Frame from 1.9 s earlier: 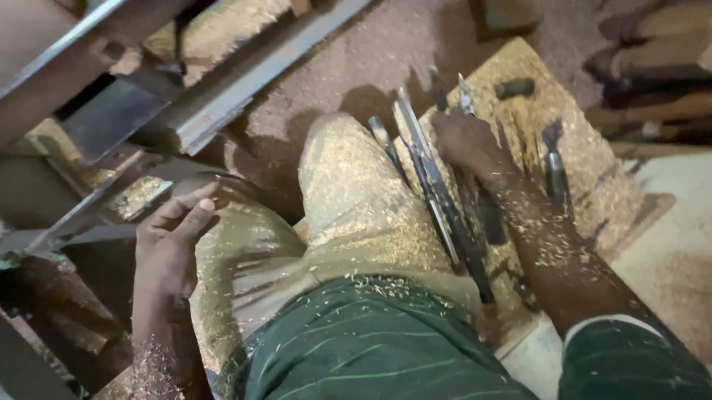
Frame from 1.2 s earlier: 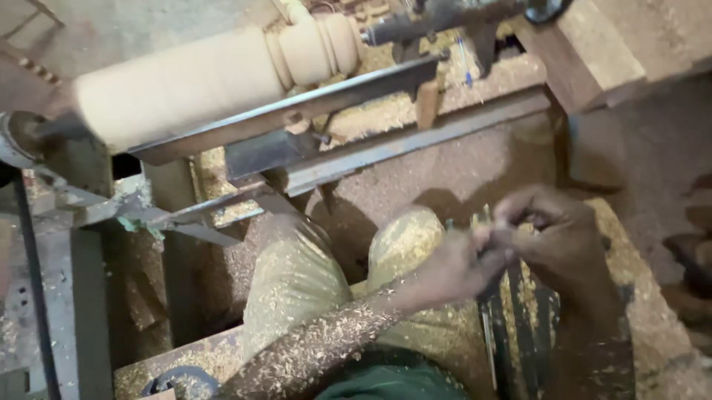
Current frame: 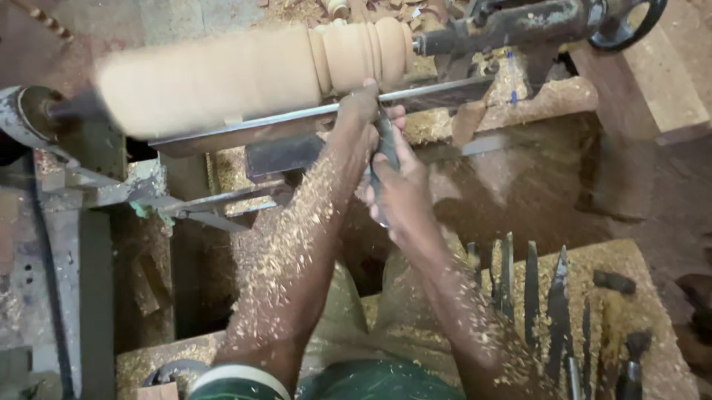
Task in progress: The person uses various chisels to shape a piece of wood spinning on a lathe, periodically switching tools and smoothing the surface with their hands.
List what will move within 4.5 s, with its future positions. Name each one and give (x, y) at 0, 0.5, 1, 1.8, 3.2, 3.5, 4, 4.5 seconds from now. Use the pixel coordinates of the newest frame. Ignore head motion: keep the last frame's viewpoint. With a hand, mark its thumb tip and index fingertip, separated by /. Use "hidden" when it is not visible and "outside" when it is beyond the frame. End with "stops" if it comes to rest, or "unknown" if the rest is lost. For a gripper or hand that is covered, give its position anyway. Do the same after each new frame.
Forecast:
flat dark steel chisel with narrow tip: (384, 159) (406, 137) (407, 152) (388, 159) (387, 163) (389, 162) (397, 154) (407, 150)
left hand: (368, 75)/(385, 89) (361, 77)/(377, 83) (360, 87)/(381, 105) (373, 79)/(383, 92) (378, 81)/(391, 102) (379, 82)/(393, 96) (376, 81)/(393, 92) (370, 82)/(392, 100)
right hand: (374, 162)/(382, 127) (393, 134)/(394, 105) (396, 162)/(400, 127) (376, 167)/(395, 131) (369, 164)/(395, 127) (370, 159)/(391, 126) (374, 152)/(392, 116) (387, 154)/(392, 119)

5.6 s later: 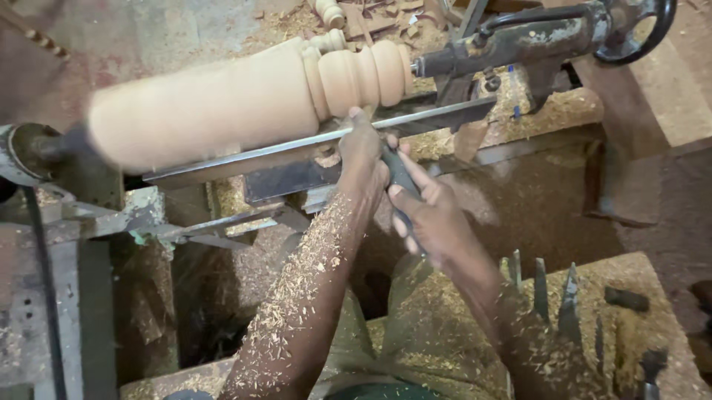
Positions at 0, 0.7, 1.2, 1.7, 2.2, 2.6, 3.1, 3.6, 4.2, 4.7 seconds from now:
flat dark steel chisel with narrow tip: (399, 178) (407, 168) (395, 181) (401, 179) (395, 185) (394, 187) (406, 185) (432, 169) (427, 170) (550, 281)
left hand: (350, 109)/(372, 115) (345, 108)/(368, 116) (359, 105)/(370, 115) (361, 108)/(388, 123) (366, 106)/(378, 119) (373, 105)/(384, 114) (378, 103)/(395, 121) (371, 107)/(398, 121) (367, 124)/(393, 136) (387, 251)/(396, 226)
right hand: (386, 191)/(392, 149) (399, 180)/(396, 145) (380, 187)/(386, 151) (398, 194)/(406, 166) (380, 187)/(388, 151) (364, 190)/(385, 152) (366, 184)/(380, 152) (417, 175)/(412, 141) (438, 178)/(414, 150) (565, 303)/(572, 295)

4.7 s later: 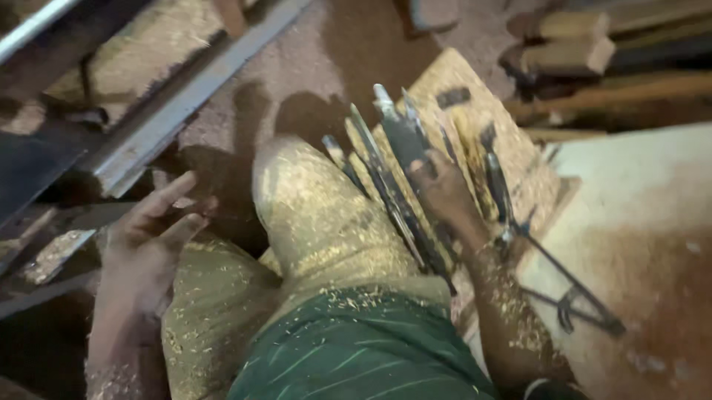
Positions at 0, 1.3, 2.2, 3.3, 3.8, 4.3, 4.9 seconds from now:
flat dark steel chisel with narrow tip: (409, 153) (434, 197) stops
left hand: (197, 216)/(198, 182) (276, 206)/(274, 192) (53, 98)/(110, 103) (94, 81)/(121, 81) (96, 82)/(126, 83) (103, 83)/(134, 85) (107, 86)/(128, 79)

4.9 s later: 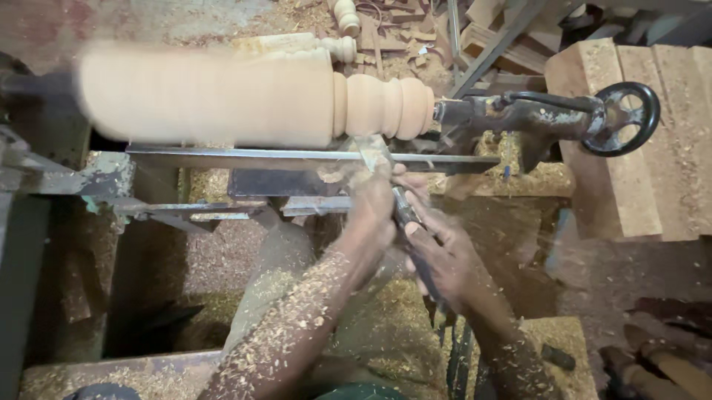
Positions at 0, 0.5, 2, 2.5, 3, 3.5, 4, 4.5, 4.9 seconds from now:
wide-bladed chisel with black handle: (402, 208) (385, 224) (330, 225) (366, 227) (413, 208) (397, 216) (363, 217) (362, 219) (373, 216)
left hand: (387, 164)/(401, 169) (384, 165)/(395, 175) (358, 169)/(365, 188) (375, 172)/(385, 182) (397, 164)/(409, 174) (377, 169)/(393, 174) (349, 152)/(363, 167) (352, 153)/(366, 169) (334, 164)/(355, 172)
right hand: (411, 227)/(407, 194) (390, 224)/(372, 247) (333, 229)/(307, 252) (379, 232)/(357, 252) (439, 219)/(418, 238) (413, 243)/(407, 214) (366, 241)/(372, 204) (366, 244)/(374, 208) (376, 239)/(382, 198)

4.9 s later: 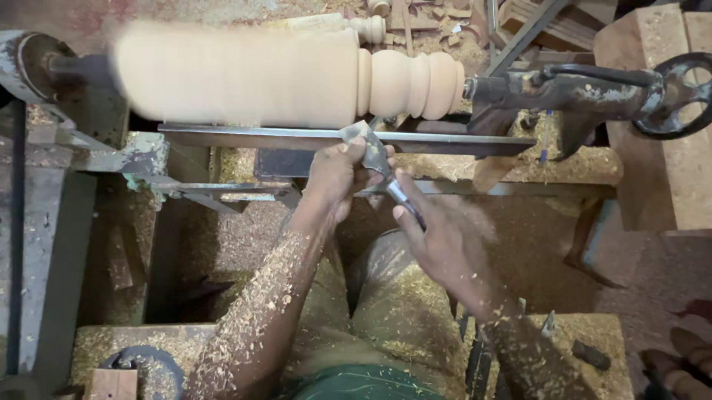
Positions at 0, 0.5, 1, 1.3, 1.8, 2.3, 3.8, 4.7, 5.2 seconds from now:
wide-bladed chisel with black handle: (398, 193) (418, 165) (429, 135) (438, 136) (483, 168) (483, 160) (463, 179) (448, 197) (399, 194)
left hand: (359, 139)/(380, 148) (367, 133)/(375, 141) (373, 126)/(384, 143) (377, 126)/(387, 144) (434, 139)/(439, 155) (430, 133)/(439, 154) (420, 130)/(423, 149) (422, 137)/(424, 155) (429, 137)/(430, 162)
right hand: (401, 216)/(408, 175) (428, 182)/(420, 150) (440, 149)/(419, 121) (449, 156)/(429, 126) (496, 183)/(488, 143) (497, 178)/(488, 153) (477, 200)/(478, 171) (459, 215)/(449, 191) (403, 188)/(379, 204)

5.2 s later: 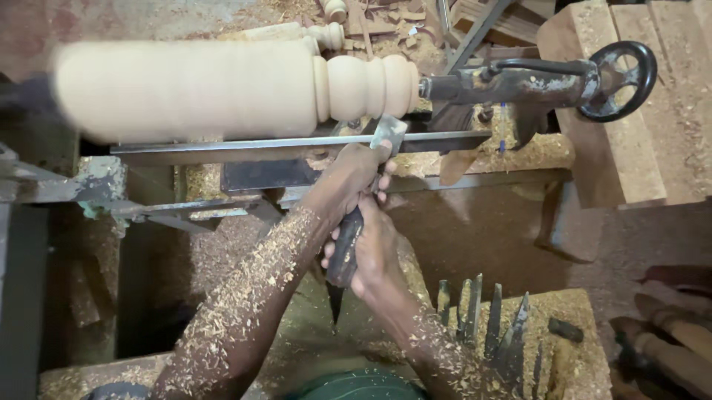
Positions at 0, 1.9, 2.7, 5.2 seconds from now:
wide-bladed chisel with black handle: (363, 200) (435, 150) (444, 153) hidden
left hand: (387, 141)/(390, 166) (427, 149)/(429, 136) (393, 126)/(395, 142) (392, 97)/(389, 92)
right hand: (365, 194)/(344, 212) (443, 180)/(451, 145) (460, 170)/(450, 133) unknown

